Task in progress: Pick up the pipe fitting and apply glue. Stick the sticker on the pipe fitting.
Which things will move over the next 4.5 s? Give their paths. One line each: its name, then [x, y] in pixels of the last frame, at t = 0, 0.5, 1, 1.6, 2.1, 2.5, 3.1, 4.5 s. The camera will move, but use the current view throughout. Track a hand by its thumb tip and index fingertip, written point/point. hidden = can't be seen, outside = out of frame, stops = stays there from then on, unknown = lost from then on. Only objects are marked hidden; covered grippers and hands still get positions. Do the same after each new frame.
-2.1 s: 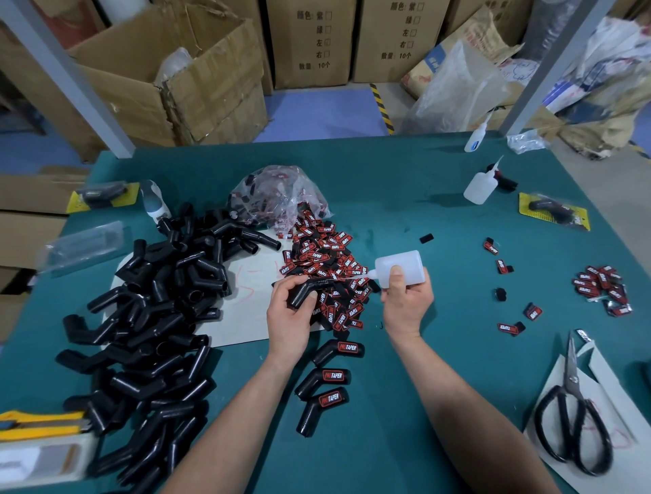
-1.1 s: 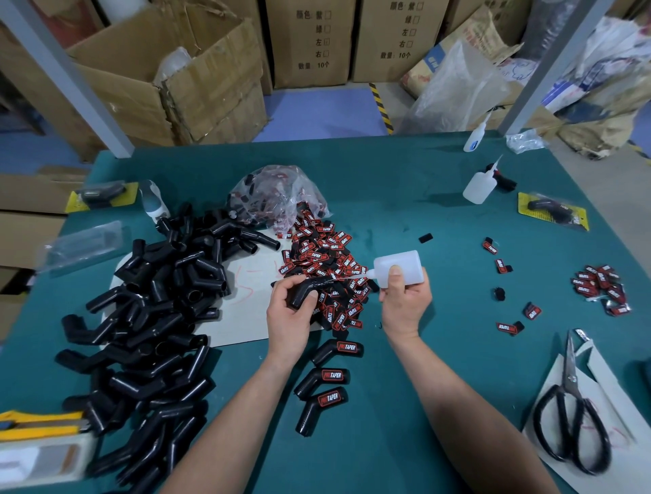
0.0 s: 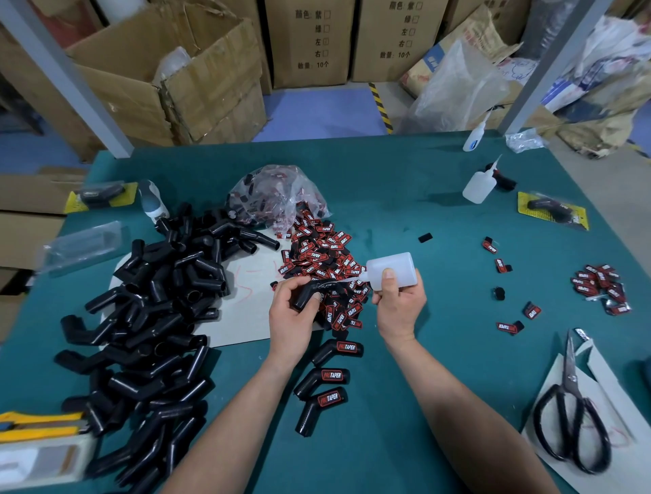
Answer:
black angled pipe fitting: [310, 287] [312, 287] [312, 286] [311, 284] [298, 281] [297, 283] [300, 282] [308, 285]
red and black logo sticker: hidden hidden hidden hidden hidden hidden [329, 290] [335, 278]
left hand: [317, 296]/[311, 278] [317, 296]/[312, 278] [315, 293]/[311, 276] [314, 290]/[309, 275] [299, 284]/[291, 267] [296, 286]/[291, 271] [301, 284]/[299, 273] [313, 292]/[304, 275]
right hand: [388, 267]/[389, 273] [392, 266]/[391, 272] [365, 272]/[374, 262] [376, 267]/[389, 258] [373, 267]/[398, 244] [320, 310]/[317, 300] [333, 292]/[332, 289] [345, 284]/[341, 277]

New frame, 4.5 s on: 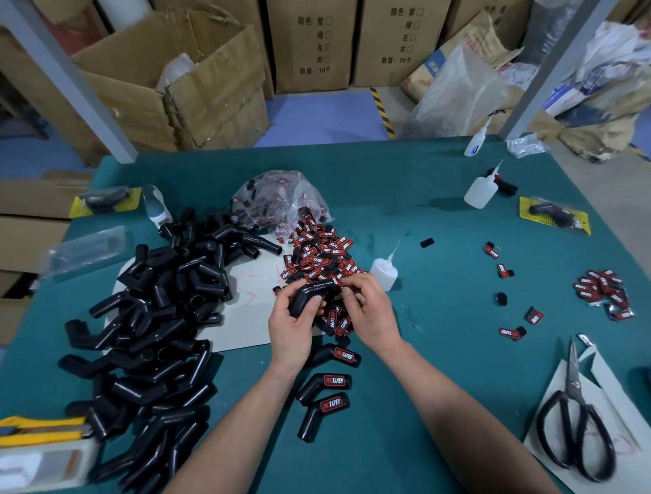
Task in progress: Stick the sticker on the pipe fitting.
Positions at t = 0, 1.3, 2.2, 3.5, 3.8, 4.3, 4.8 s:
red and black logo sticker: [337, 283] [339, 288] [340, 288] [332, 297] stops
left hand: [315, 297]/[306, 280] [320, 300]/[313, 281] [323, 300]/[315, 279] [328, 305]/[323, 284] [328, 304]/[323, 284] [327, 304]/[323, 284] [324, 301]/[321, 284]
right hand: [347, 289]/[343, 282] [348, 289]/[346, 285] [343, 288]/[343, 283] [340, 297]/[337, 292] [338, 298]/[336, 293] [337, 297]/[336, 293] [336, 293]/[335, 277]

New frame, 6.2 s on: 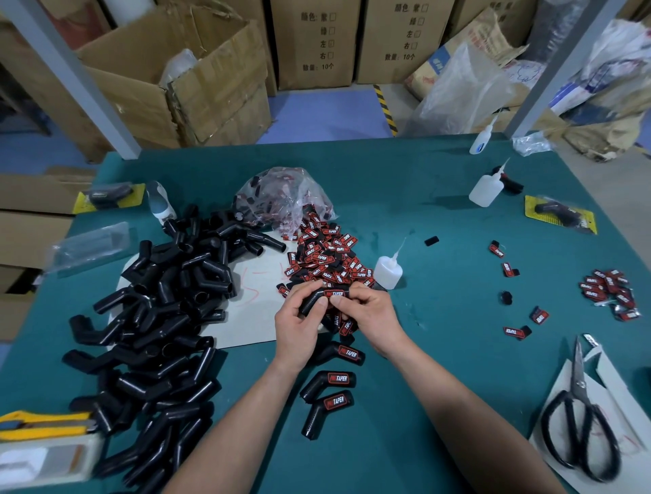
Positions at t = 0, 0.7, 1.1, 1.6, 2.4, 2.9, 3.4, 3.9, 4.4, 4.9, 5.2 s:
right hand: [331, 299]/[342, 312] [333, 298]/[333, 296] [335, 295]/[337, 305] [335, 298]/[339, 307] [335, 302]/[333, 300] [338, 298]/[331, 302] [336, 297]/[335, 305] [337, 298]/[336, 297] [339, 298]/[339, 301] stops

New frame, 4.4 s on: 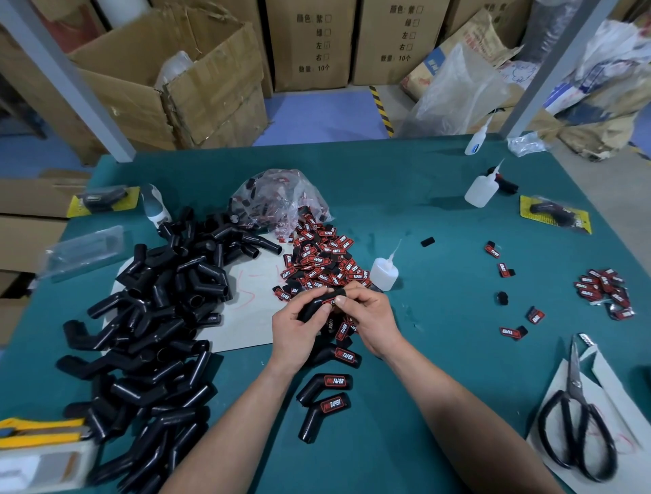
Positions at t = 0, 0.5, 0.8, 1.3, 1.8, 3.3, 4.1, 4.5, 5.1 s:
left hand: [327, 304]/[326, 286] [327, 304]/[326, 288] [326, 302]/[325, 291] [321, 304]/[325, 291] [322, 306]/[328, 295] [323, 304]/[330, 296] [322, 304]/[330, 294] [314, 304]/[324, 293] [313, 305]/[323, 293]
right hand: [335, 300]/[335, 303] [333, 302]/[335, 304] [334, 302]/[334, 305] [332, 301]/[334, 308] [329, 304]/[328, 309] [327, 307]/[323, 310] [327, 305]/[323, 309] [328, 302]/[324, 305] [340, 297]/[339, 306]

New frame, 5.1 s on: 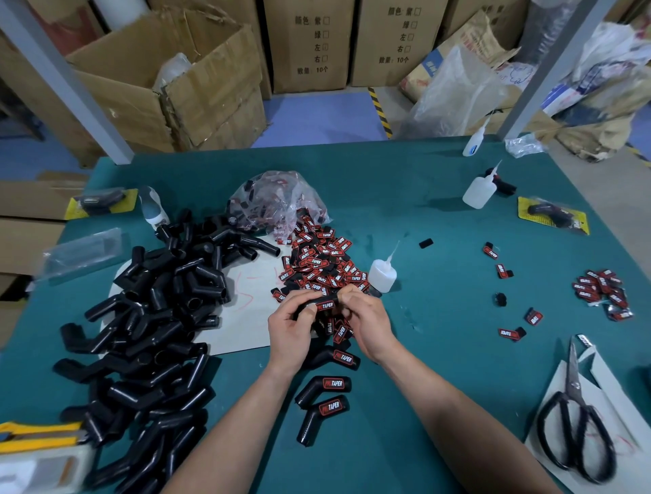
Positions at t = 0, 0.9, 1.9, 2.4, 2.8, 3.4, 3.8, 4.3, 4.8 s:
red and black logo sticker: [324, 305] [330, 297] [328, 300] [330, 304] [330, 304] [332, 304] [335, 302] [336, 304] [339, 307]
left hand: [312, 307]/[322, 295] [325, 303]/[323, 288] [315, 300]/[318, 295] [324, 305]/[321, 304] [324, 308]/[321, 308] [320, 306]/[327, 299] [324, 305]/[327, 295] [322, 303]/[323, 298] [318, 303]/[328, 296]
right hand: [338, 298]/[337, 308] [333, 299]/[339, 309] [337, 302]/[339, 303] [330, 308]/[333, 307] [330, 308]/[332, 312] [330, 304]/[335, 313] [331, 304]/[334, 311] [326, 306]/[326, 307] [325, 310]/[327, 309]

